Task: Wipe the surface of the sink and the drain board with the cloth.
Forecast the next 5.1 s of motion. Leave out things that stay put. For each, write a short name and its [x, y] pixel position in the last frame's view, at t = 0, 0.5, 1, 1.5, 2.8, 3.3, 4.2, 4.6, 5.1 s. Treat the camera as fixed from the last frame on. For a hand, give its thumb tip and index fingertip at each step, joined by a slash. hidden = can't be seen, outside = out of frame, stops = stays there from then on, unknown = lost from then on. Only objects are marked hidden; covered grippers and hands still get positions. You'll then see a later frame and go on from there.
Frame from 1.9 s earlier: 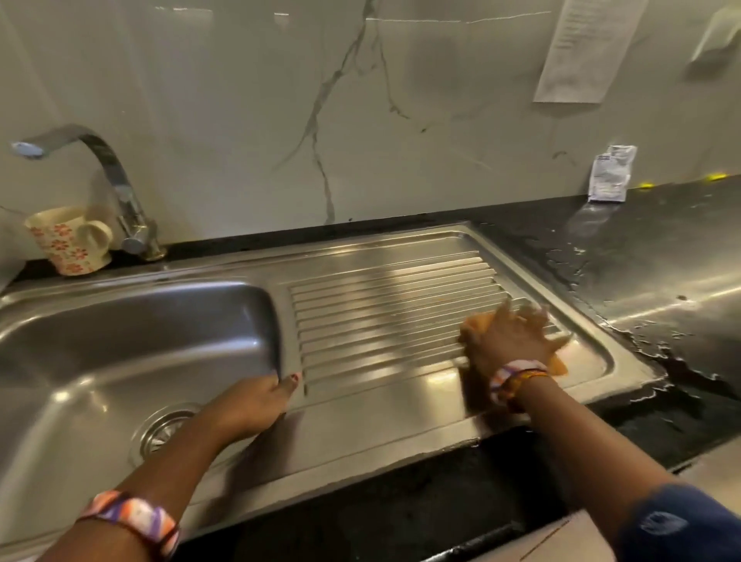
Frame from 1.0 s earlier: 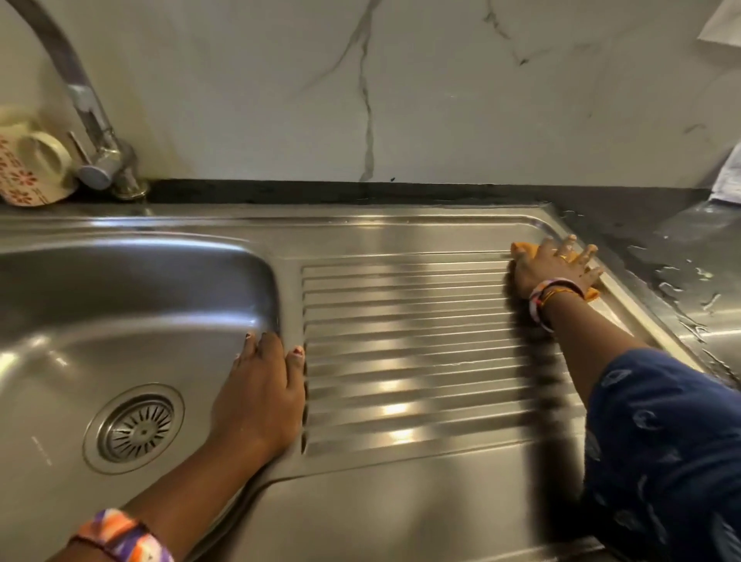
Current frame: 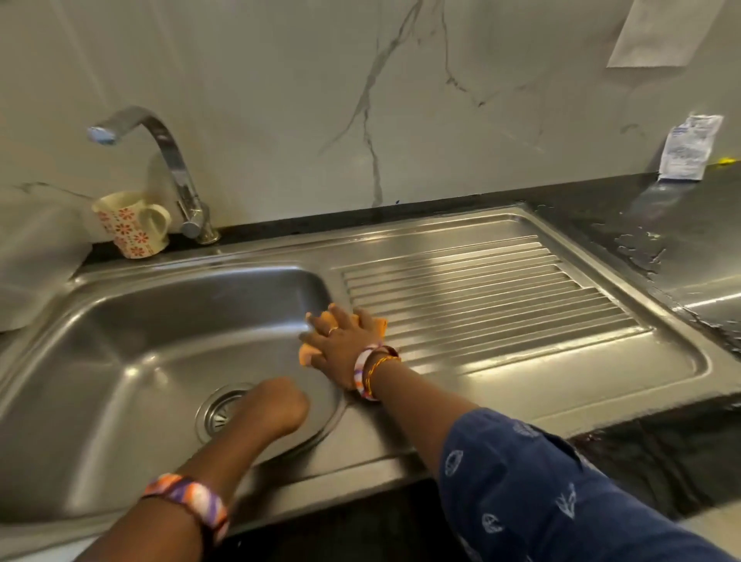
orange cleaning cloth: [342, 337] [312, 406] [313, 389] [579, 308] [362, 248] [371, 281] [450, 373] [633, 346] [580, 252]
left hand: [287, 389]/[284, 393] [166, 471]/[164, 501] [220, 437]/[214, 435] [341, 319]/[321, 315] [328, 290]/[337, 304] [327, 327]/[319, 348] [344, 383]/[324, 392] [343, 305]/[323, 307] [331, 262]/[312, 265]
right hand: [307, 358]/[307, 341] [262, 416]/[291, 411] [292, 378]/[304, 354] [562, 290]/[601, 285] [325, 240]/[324, 225] [346, 288]/[339, 267] [467, 364]/[450, 347] [611, 346]/[670, 324] [561, 246]/[592, 232]

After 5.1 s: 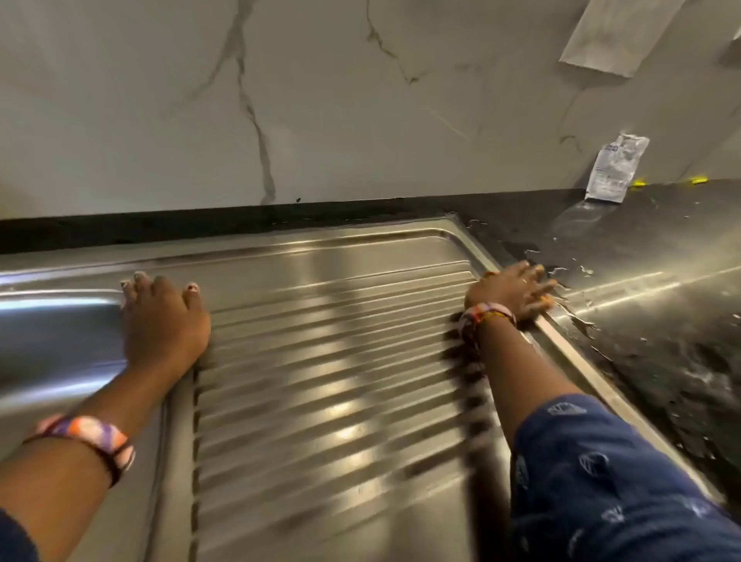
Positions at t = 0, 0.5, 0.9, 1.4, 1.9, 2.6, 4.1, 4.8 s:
orange cleaning cloth: [512, 289] [367, 218] [226, 248] [515, 320] outside hidden hidden outside
left hand: [184, 290]/[156, 291] [176, 295]/[157, 273] [157, 316]/[134, 287] [198, 368]/[188, 351] outside unknown
right hand: [492, 280]/[527, 265] [333, 223]/[347, 203] [249, 258]/[226, 232] [513, 338]/[504, 312] outside outside unknown

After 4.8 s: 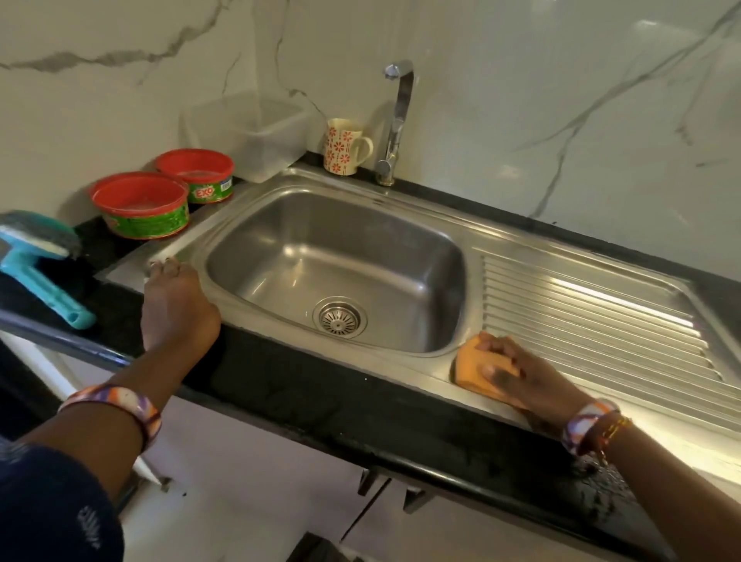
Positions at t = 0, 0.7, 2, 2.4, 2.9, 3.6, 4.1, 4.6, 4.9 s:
orange cleaning cloth: [480, 367] [282, 332] [293, 309] [363, 328] [396, 341] [349, 313] [316, 294] [436, 335] [457, 284]
left hand: [189, 300]/[184, 276] [176, 293]/[179, 293] [269, 299]/[262, 305] [299, 314]/[284, 331] [202, 272]/[203, 285] [184, 278]/[175, 263] [289, 311]/[290, 309] [368, 342]/[353, 347] [371, 335]/[357, 340]
right hand: [473, 369]/[473, 345] [261, 334]/[248, 300] [299, 312]/[285, 328] [361, 320]/[368, 318] [375, 343]/[383, 345] [228, 270]/[228, 278] [323, 287]/[329, 270] [432, 335]/[428, 317] [458, 281]/[455, 261]

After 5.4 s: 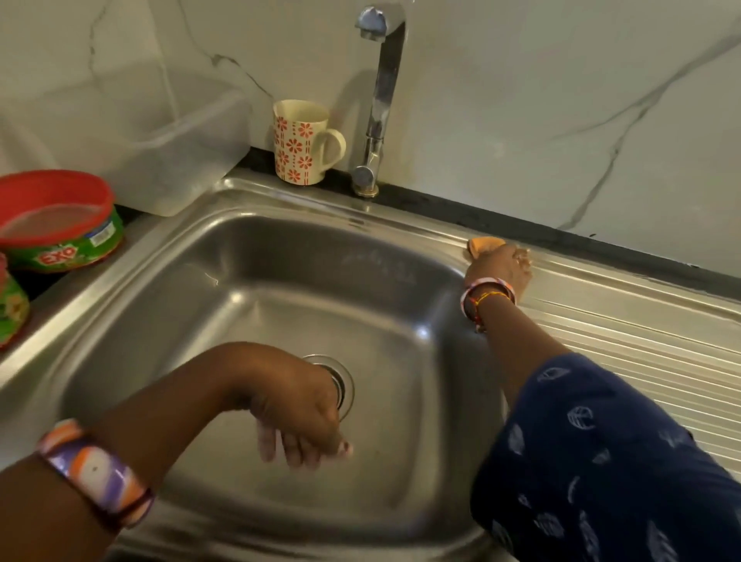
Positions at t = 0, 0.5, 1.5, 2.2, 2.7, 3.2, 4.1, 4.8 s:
orange cleaning cloth: [487, 248] [468, 313] outside [153, 476] outside [27, 448] [213, 196] [463, 273]
left hand: [347, 448]/[330, 460] [275, 386]/[269, 354] outside outside outside outside [158, 301]/[167, 243] [160, 320]/[158, 272]
right hand: [495, 256]/[519, 250] [476, 321]/[463, 290] outside/[272, 543] [149, 484]/[169, 437] outside/[139, 533] [27, 446]/outside [231, 194]/[231, 193] [466, 281]/[459, 278]

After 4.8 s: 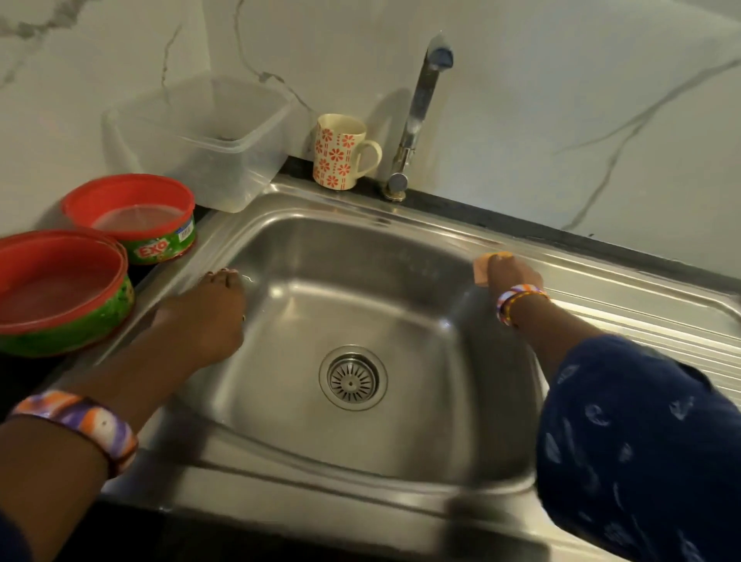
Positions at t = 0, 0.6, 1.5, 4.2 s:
orange cleaning cloth: [489, 268] [405, 309] [242, 388] [252, 293]
left hand: [235, 309]/[229, 266] [182, 394]/[193, 318] [169, 412]/[148, 340] [208, 241]/[207, 248]
right hand: [493, 274]/[484, 273] [446, 470]/[474, 447] [247, 421]/[249, 413] [231, 301]/[229, 299]

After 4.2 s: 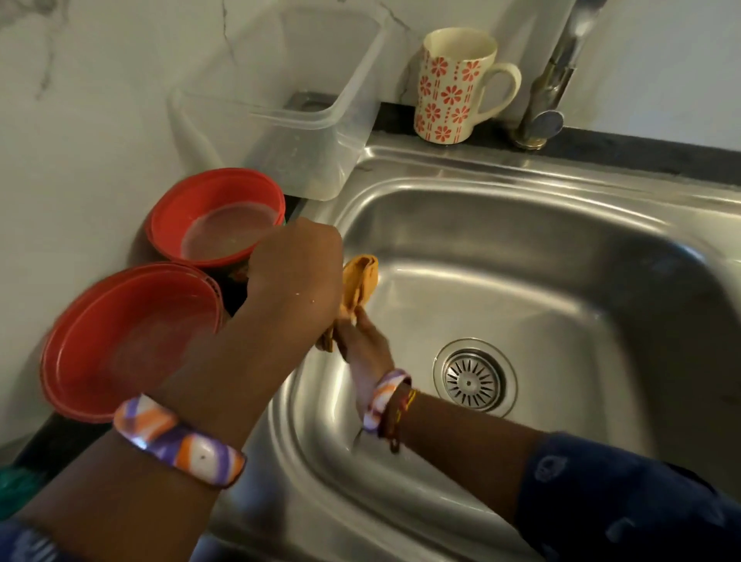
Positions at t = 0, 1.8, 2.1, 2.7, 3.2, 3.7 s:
orange cleaning cloth: [354, 292] hidden [442, 171] [355, 204] [401, 269] [570, 305]

